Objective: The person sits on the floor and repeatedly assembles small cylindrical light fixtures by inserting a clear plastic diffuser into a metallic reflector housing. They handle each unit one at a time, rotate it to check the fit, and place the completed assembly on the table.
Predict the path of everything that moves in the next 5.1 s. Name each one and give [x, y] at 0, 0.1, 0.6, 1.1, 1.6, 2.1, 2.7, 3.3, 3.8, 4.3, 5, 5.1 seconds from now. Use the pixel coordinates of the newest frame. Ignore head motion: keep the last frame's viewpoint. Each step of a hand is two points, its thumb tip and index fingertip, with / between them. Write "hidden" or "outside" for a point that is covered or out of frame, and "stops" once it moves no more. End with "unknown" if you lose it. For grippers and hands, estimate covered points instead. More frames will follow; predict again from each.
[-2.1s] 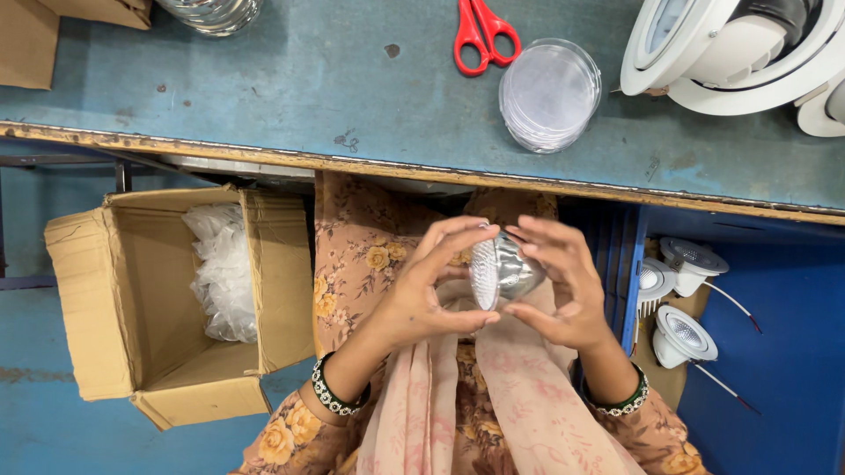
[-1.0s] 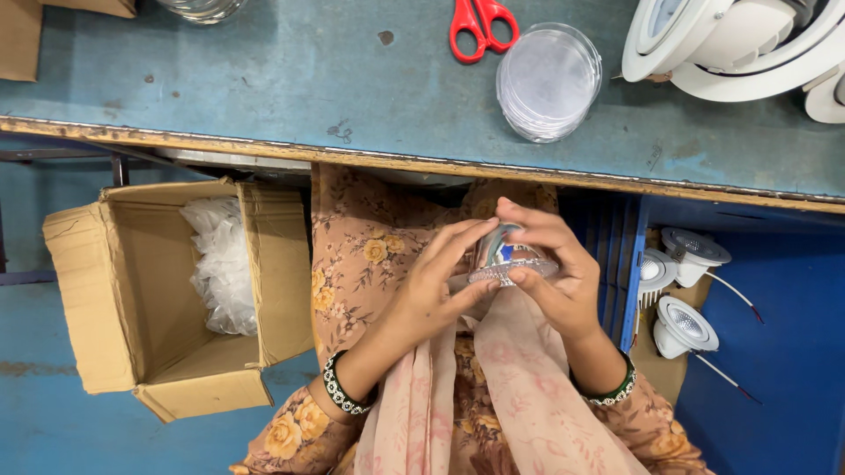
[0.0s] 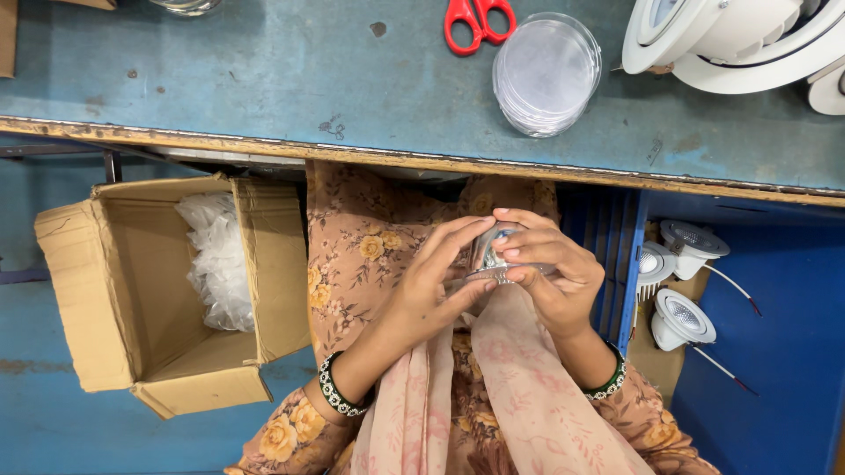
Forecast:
faceted silver reflector cup: [500, 255] [504, 252] [482, 258] [487, 263] [500, 251] [492, 277] [512, 247] outside outside outside outside outside
clear plastic diffuser disc: [500, 273] [509, 268] [484, 275] [490, 279] [510, 263] [491, 287] [512, 247] outside outside outside outside outside
left hand: [493, 284]/[491, 219] [493, 281]/[486, 215] [489, 275]/[488, 231] [495, 288]/[496, 254] [504, 285]/[485, 229] [489, 285]/[496, 254] [449, 235]/[475, 217] [479, 253]/[488, 240] [474, 249]/[486, 237] unknown
right hand: [510, 271]/[513, 253] [522, 262]/[522, 245] [510, 274]/[514, 245] [509, 284]/[515, 257] [542, 245]/[529, 229] [502, 281]/[505, 251] [503, 289]/[529, 242] [842, 205]/outside [844, 184]/outside outside [828, 199]/outside [839, 193]/outside

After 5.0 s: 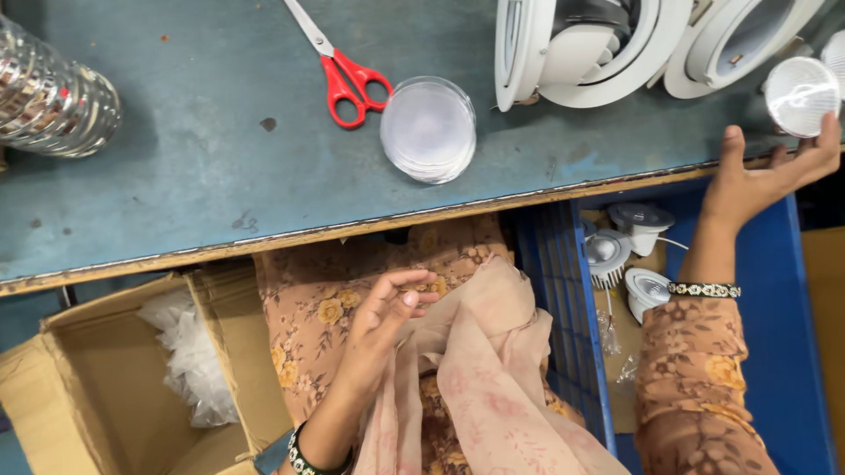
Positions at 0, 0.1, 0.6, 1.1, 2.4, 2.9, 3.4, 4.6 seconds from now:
faceted silver reflector cup: [800, 96] [793, 99] [830, 77] [841, 64] hidden hidden hidden hidden
clear plastic diffuser disc: [801, 96] [794, 97] [830, 76] [842, 63] hidden hidden hidden hidden
stack of chrome reflector cups: [50, 100] [50, 100] hidden hidden hidden hidden [63, 173] [63, 173]
right hand: [721, 146]/[822, 121] [729, 138]/outside [773, 117]/outside [764, 101]/outside [572, 172]/[583, 161] [546, 165]/[548, 157] [544, 164]/[547, 157] [506, 196]/[568, 120]

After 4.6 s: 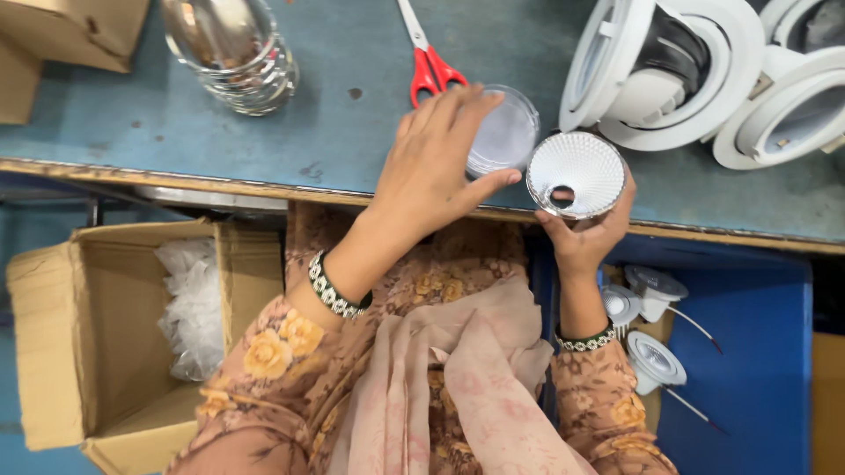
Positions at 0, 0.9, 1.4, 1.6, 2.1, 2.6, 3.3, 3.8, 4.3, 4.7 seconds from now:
faceted silver reflector cup: [576, 182] [560, 199] [577, 198] [579, 195] [581, 192] [579, 189] [538, 315] [549, 288] [510, 274] [505, 289]
faceted silver reflector cup: [574, 174] [558, 189] [405, 37] [350, 39] [334, 47] [334, 47] hidden hidden hidden hidden
clear plastic diffuser disc: hidden hidden hidden hidden [493, 136] [499, 116] [452, 315] [468, 299] [456, 311] [429, 311]
left hand: [511, 177]/[492, 94] [561, 243]/[592, 146] [430, 91]/[411, 2] [380, 75]/outside [508, 165]/[526, 75] [517, 149]/[521, 70] [394, 295]/[443, 281] [416, 291]/[431, 299] [442, 332]/[453, 289] [431, 341]/[429, 263]
right hand: [546, 213]/[616, 162] [534, 223]/[579, 162] [562, 245]/[597, 164] [565, 241]/[600, 164] [569, 239]/[602, 164] [567, 238]/[596, 169] [595, 340]/[536, 254] [586, 334]/[524, 247] [549, 310]/[498, 243] [519, 325]/[518, 252]

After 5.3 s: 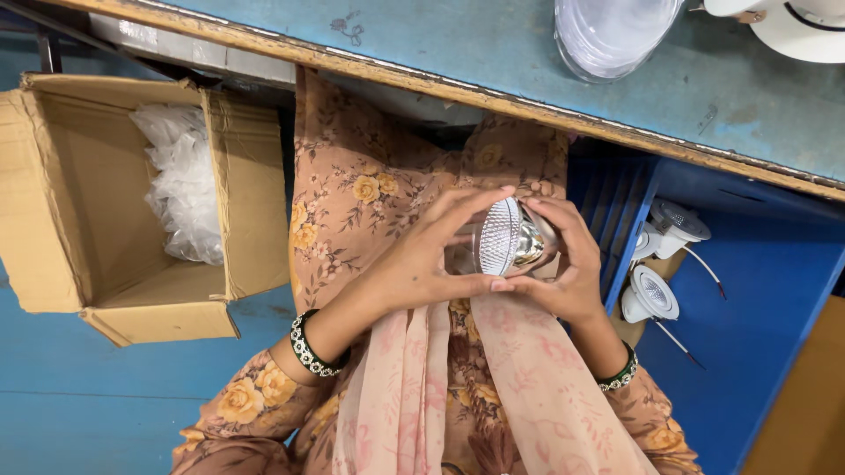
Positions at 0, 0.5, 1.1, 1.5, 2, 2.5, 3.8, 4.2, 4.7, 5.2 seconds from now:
faceted silver reflector cup: [515, 237] [514, 241] [511, 241] [510, 241] [475, 232] [489, 227] [493, 239] [502, 230] [505, 249] [507, 253]
clear plastic diffuser disc: [495, 237] [492, 241] [488, 241] [487, 241] [472, 232] [489, 227] [494, 251] [503, 236] [505, 253] [507, 256]
left hand: [498, 289]/[508, 192] [498, 286]/[510, 195] [493, 285]/[506, 195] [494, 287]/[505, 195] [481, 280]/[496, 210] [487, 271]/[487, 195] [491, 269]/[478, 199] [502, 255]/[485, 184] [501, 247]/[509, 207] [504, 251]/[512, 212]
right hand: [496, 284]/[533, 203] [492, 282]/[530, 206] [488, 281]/[525, 205] [487, 284]/[523, 205] [484, 280]/[497, 194] [483, 230]/[492, 187] [494, 247]/[502, 229] [519, 225]/[529, 212] [510, 244]/[520, 213] [519, 245]/[524, 228]

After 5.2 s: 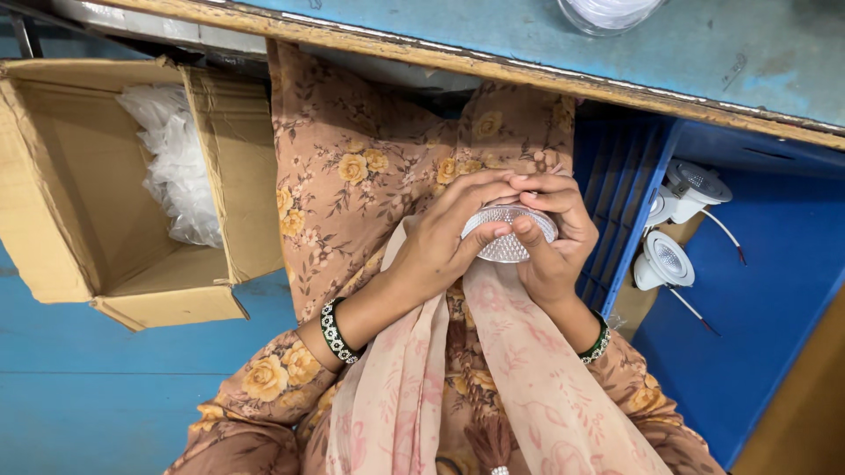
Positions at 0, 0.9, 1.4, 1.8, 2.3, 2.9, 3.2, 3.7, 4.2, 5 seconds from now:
faceted silver reflector cup: [508, 230] [479, 197] [471, 200] [498, 190] [498, 200] [499, 216] [497, 213] [495, 209] [480, 192] outside
clear plastic diffuser disc: [508, 234] [479, 197] [471, 200] [512, 197] [517, 202] [502, 228] [500, 231] [496, 229] [480, 190] outside
left hand: [505, 228]/[512, 187] [469, 187]/[473, 152] [460, 186]/[466, 149] [506, 243]/[502, 167] [514, 253]/[501, 173] [500, 247]/[493, 165] [497, 242]/[490, 164] [492, 242]/[485, 167] [478, 218]/[481, 193] [497, 212]/[503, 193]
right hand: [520, 221]/[525, 203] [524, 201]/[515, 164] [523, 194]/[509, 168] [541, 169]/[515, 152] [525, 176]/[500, 158] [490, 228]/[514, 197] [500, 234]/[514, 211] [500, 235]/[512, 215] [480, 259]/[514, 179] outside

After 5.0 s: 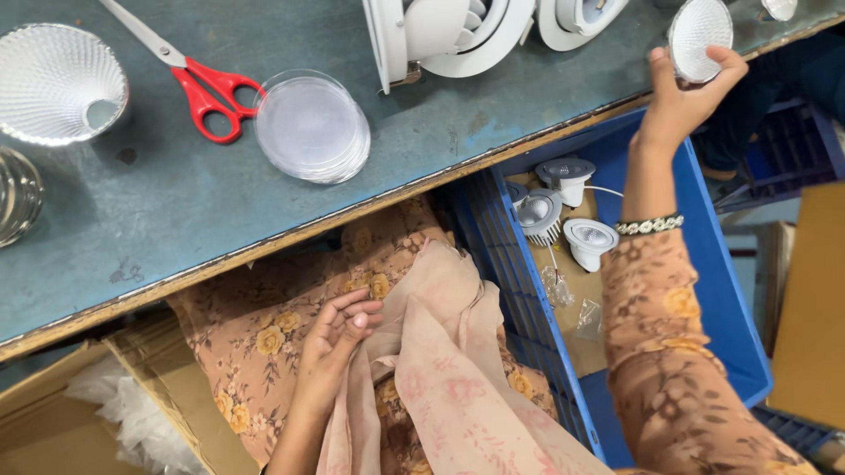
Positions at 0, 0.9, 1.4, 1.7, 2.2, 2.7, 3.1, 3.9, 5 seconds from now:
faceted silver reflector cup: [59, 86] [59, 86] [59, 86] [19, 144] [367, 310] [377, 245] [381, 238] [382, 247] [362, 379]
clear plastic diffuser disc: [308, 120] [308, 120] [308, 120] [308, 120] [308, 120] [308, 120] [307, 144] [269, 272] [298, 290]
left hand: [361, 316]/[366, 293] [145, 298]/[110, 280] [141, 179]/[48, 134] [95, 202]/[86, 194] [358, 356]/[365, 336] [343, 197]/[286, 106] [346, 194]/[291, 95] [208, 309]/[256, 204] [272, 318]/[288, 276]
right hand: [656, 53]/[711, 46] [430, 243]/[427, 227] [358, 288]/[358, 270] [358, 288]/[357, 270] [423, 304]/[363, 290] [402, 255]/[372, 239] [405, 244]/[388, 242] [412, 254]/[376, 245] [414, 410]/[332, 343]

